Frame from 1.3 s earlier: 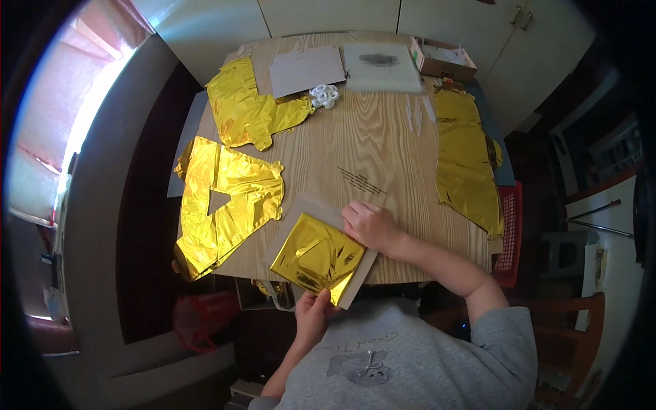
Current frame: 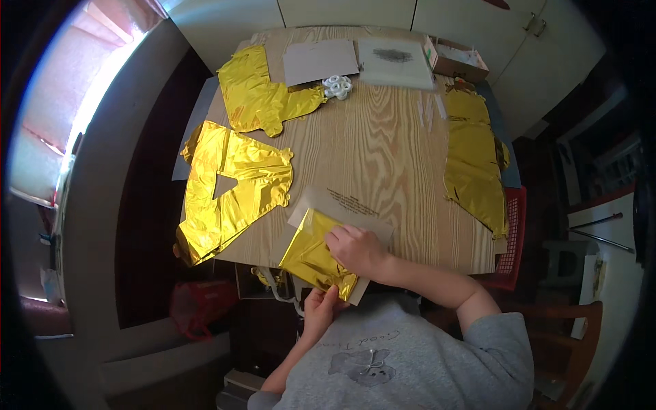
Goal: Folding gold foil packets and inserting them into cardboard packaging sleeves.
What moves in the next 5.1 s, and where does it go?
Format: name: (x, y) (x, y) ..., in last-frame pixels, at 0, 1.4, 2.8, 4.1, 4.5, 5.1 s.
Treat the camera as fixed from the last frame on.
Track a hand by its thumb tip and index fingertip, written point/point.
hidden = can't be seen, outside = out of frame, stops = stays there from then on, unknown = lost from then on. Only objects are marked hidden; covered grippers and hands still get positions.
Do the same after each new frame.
folded gold foil packet on cardboard backing: (321, 256) (334, 240) (355, 215) (386, 181) (390, 176) (386, 174)
clear plastic sleeve with warning text: (338, 228) (336, 235) (355, 209) (385, 184) (390, 179) (386, 178)
small white ribbon roll: hidden hidden hidden hidden (325, 101) (383, 191)
left hand: (332, 287)/(337, 285) (327, 278)/(329, 281) (331, 267)/(331, 252) (320, 104)/(318, 104) (328, 102)/(323, 100) (369, 198)/(376, 188)
right hand: (335, 246)/(338, 244) (337, 282)/(337, 276) (367, 252)/(369, 234) (417, 199)/(409, 194) (417, 200)/(409, 195) (412, 192)/(402, 188)

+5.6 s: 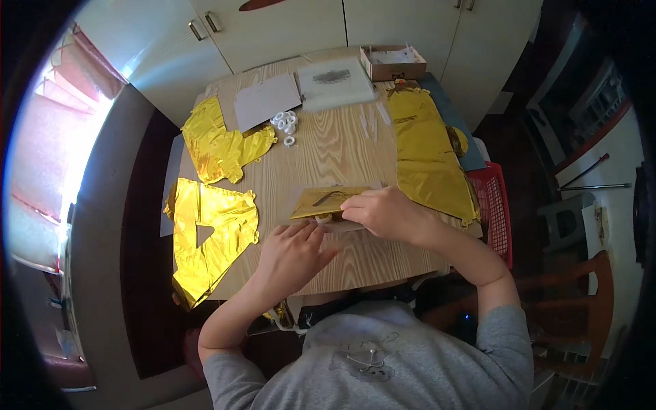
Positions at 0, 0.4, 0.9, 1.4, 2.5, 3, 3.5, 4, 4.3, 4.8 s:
folded gold foil packet on cardboard backing: (330, 203) (331, 209) (341, 217) (340, 214) (335, 209) stops
thin white plastic straw: hidden hidden (364, 123) (364, 123) (365, 126) (385, 211) (374, 240) (368, 239) (367, 227) hidden
left hand: (335, 249)/(322, 227) (354, 256)/(333, 230) (336, 279)/(330, 255) (355, 232)/(354, 198) (355, 235)/(345, 195) (350, 226)/(344, 193) (348, 246)/(349, 206) (347, 236)/(344, 231) (348, 238)/(346, 231) (347, 228)/(348, 204)
right hand: (358, 218)/(350, 215) (354, 236)/(352, 230) (362, 252)/(362, 248) (376, 250)/(371, 241) (376, 137)/(384, 135) (398, 221)/(398, 217) (386, 259)/(384, 253) (379, 260)/(378, 253) (379, 244)/(381, 238) (386, 238)/(383, 227)

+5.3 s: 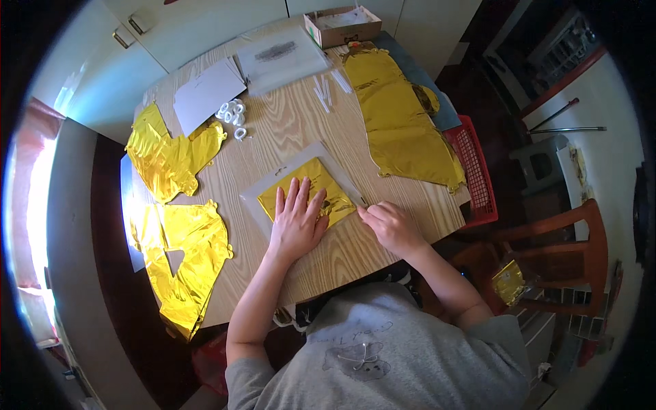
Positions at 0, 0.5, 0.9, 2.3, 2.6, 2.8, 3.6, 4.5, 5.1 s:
folded gold foil packet on cardboard backing: (306, 197) (307, 198) (308, 197) (309, 200) (310, 205) (309, 205) (309, 205) (318, 232) (318, 231)
clear plastic sleeve with warning text: (303, 193) (304, 193) (304, 193) (306, 196) (308, 201) (306, 202) (306, 201) (316, 229) (316, 228)
left hand: (324, 217)/(321, 189) (331, 221)/(337, 197) (332, 221)/(337, 196) (332, 220)/(329, 191) (318, 205)/(318, 181) (318, 204)/(317, 180) (321, 210)/(317, 184) (339, 254)/(336, 221) (338, 254)/(340, 226)
right hand: (368, 221)/(361, 209) (363, 222)/(363, 208) (356, 223)/(363, 205) (348, 200)/(347, 186) (326, 272)/(318, 263) (304, 278)/(297, 267) (308, 277)/(307, 273) (380, 248)/(376, 241) (377, 249)/(369, 238)

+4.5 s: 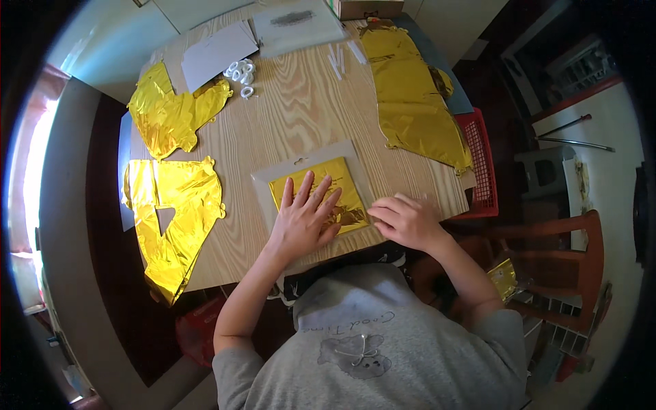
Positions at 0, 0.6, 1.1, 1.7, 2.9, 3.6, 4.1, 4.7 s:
left hand: (336, 224)/(337, 189) (335, 224)/(341, 194) (339, 223)/(340, 186) (340, 224)/(316, 175) (294, 269)/(296, 253) (293, 262)/(291, 258) (289, 257)/(284, 262) (278, 257)/(275, 254)
right hand: (380, 222)/(378, 214) (377, 223)/(370, 210) (370, 221)/(362, 210) (340, 188)/(336, 168) (391, 250)/(385, 222) (380, 235)/(386, 228) (378, 230)/(386, 230) (381, 223)/(382, 215)

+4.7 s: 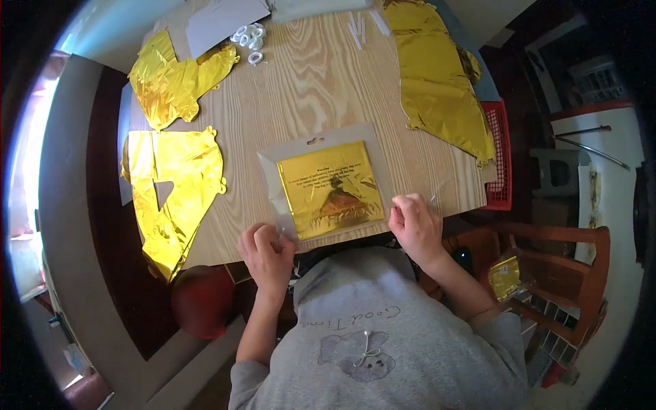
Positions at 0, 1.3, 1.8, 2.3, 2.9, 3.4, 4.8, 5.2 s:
folded gold foil packet on cardboard backing: (329, 190) (323, 186) (327, 190) (324, 189) (322, 158) (325, 166) (500, 165) (507, 164)
clear plastic sleeve with warning text: (327, 186) (321, 182) (325, 186) (322, 185) (322, 156) (325, 160) (501, 166) (508, 164)
left hand: (280, 238)/(277, 235) (329, 255)/(302, 224) (290, 248)/(258, 222) (274, 196)/(263, 172) (272, 182)/(256, 148) (283, 154)/(281, 145) (425, 224)/(451, 209) (383, 220)/(398, 202)
right hand: (393, 209)/(395, 202) (392, 221)/(379, 208) (394, 210)/(389, 192) (386, 178)/(384, 155) (382, 153)/(383, 139) (373, 138)/(365, 122) (516, 200)/(512, 180) (511, 183)/(511, 182)

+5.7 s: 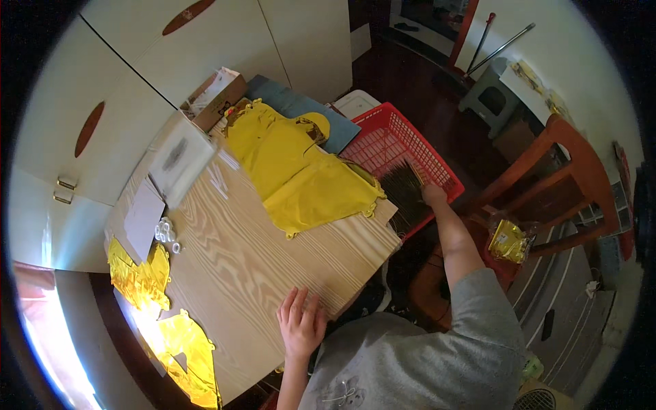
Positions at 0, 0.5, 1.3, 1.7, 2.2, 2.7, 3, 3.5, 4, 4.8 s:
left hand: (319, 311)/(317, 296) (321, 309)/(316, 295) (333, 334)/(324, 326) (268, 383)/(270, 382) (280, 378)/(281, 379) (291, 349)/(287, 347) (295, 350)/(290, 347) (286, 355)/(289, 352) (217, 365)/(201, 355) (193, 359)/(192, 357)
right hand: (423, 187)/(427, 186) (426, 191)/(429, 186) (314, 318)/(315, 311) (272, 369)/(258, 356) (265, 361)/(251, 354) (267, 360)/(252, 355) (265, 360)/(249, 355) (223, 349)/(202, 336) (221, 343)/(203, 324) (217, 343)/(196, 333)

